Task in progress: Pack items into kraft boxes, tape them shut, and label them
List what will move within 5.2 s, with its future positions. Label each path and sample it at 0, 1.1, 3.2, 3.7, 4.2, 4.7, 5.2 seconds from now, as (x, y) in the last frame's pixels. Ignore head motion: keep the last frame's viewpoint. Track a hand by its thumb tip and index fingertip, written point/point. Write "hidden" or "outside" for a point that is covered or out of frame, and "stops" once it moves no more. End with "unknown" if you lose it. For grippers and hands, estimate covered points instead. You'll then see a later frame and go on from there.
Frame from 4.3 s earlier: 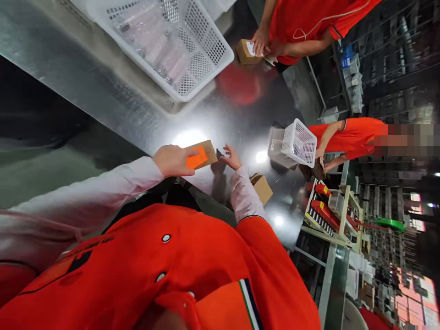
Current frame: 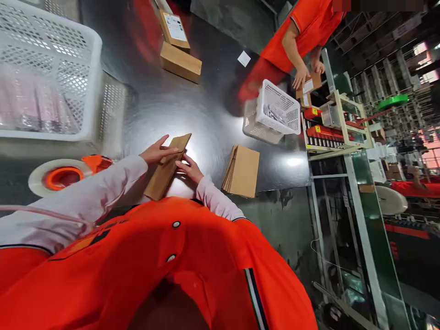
orange tape dispenser: (72, 176) (72, 176) (72, 176) (72, 176) (72, 176) (72, 176) (51, 160)
small kraft box: (167, 167) (163, 170) (161, 166) (149, 164) (150, 161) (157, 166) (153, 169)
bubble-wrapped pink item: hidden hidden (168, 158) (151, 166) hidden hidden hidden
left hand: (182, 150)/(167, 136) (151, 147)/(155, 149) (157, 169)/(152, 169) unknown
right hand: (170, 157)/(173, 153) (158, 187)/(164, 180) (186, 156)/(185, 149) (168, 157)/(169, 160) (166, 155)/(173, 144) (160, 158)/(166, 148) (165, 147)/(164, 148)

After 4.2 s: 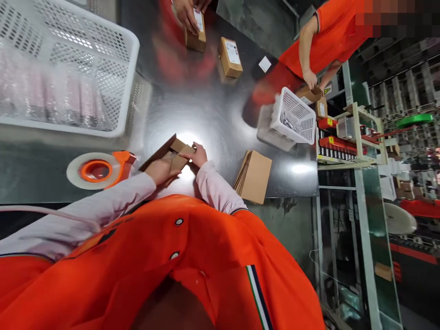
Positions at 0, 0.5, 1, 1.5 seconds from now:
orange tape dispenser: (103, 171) (103, 171) (105, 167) (145, 194)
left hand: (179, 166)/(172, 163) (184, 169)/(163, 151) (139, 164)/(112, 157) (151, 196)/(135, 183)
right hand: (183, 155)/(190, 144) (178, 157)/(184, 147) (183, 146)/(181, 147) (177, 147)/(175, 147)

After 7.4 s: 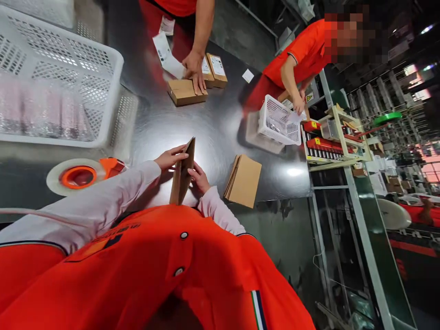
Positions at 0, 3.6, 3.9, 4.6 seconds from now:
small kraft box: (182, 172) (164, 166) (164, 167) (155, 182)
left hand: (187, 155)/(185, 145) (171, 173)/(152, 154) (175, 176)/(158, 160) unknown
right hand: (186, 170)/(188, 160) (168, 161)/(175, 150) (172, 153)/(172, 152) (158, 162)/(158, 162)

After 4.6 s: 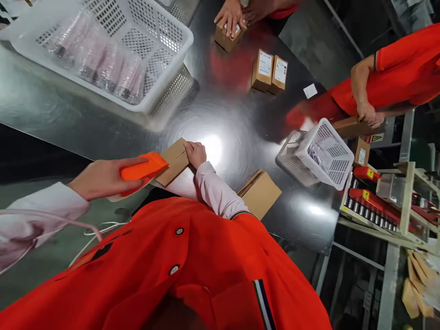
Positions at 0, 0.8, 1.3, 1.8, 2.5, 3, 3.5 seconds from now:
orange tape dispenser: hidden (146, 183) (155, 176) (165, 168) (132, 203) (171, 172) (126, 201)
small kraft box: (173, 161) (168, 163) (142, 181) (151, 181) (161, 181) (165, 180) (168, 180)
right hand: (183, 144)/(184, 144) (167, 165)/(171, 150) (152, 179)/(158, 163) unknown

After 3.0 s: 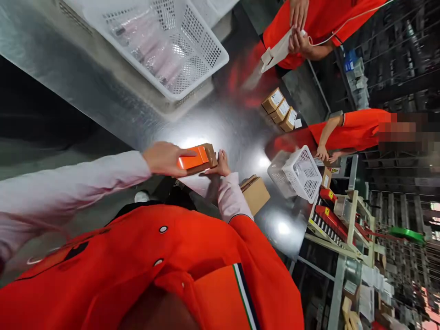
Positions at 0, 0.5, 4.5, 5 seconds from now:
orange tape dispenser: (189, 159) (133, 178) (161, 113) (161, 113)
small kraft box: (178, 166) (179, 165) (266, 77) (266, 77)
bubble-wrapped pink item: hidden hidden (212, 87) (208, 150)
left hand: (183, 171)/(188, 155) (141, 187)/(148, 171) (207, 101)/(199, 98) (203, 156)/(198, 152)

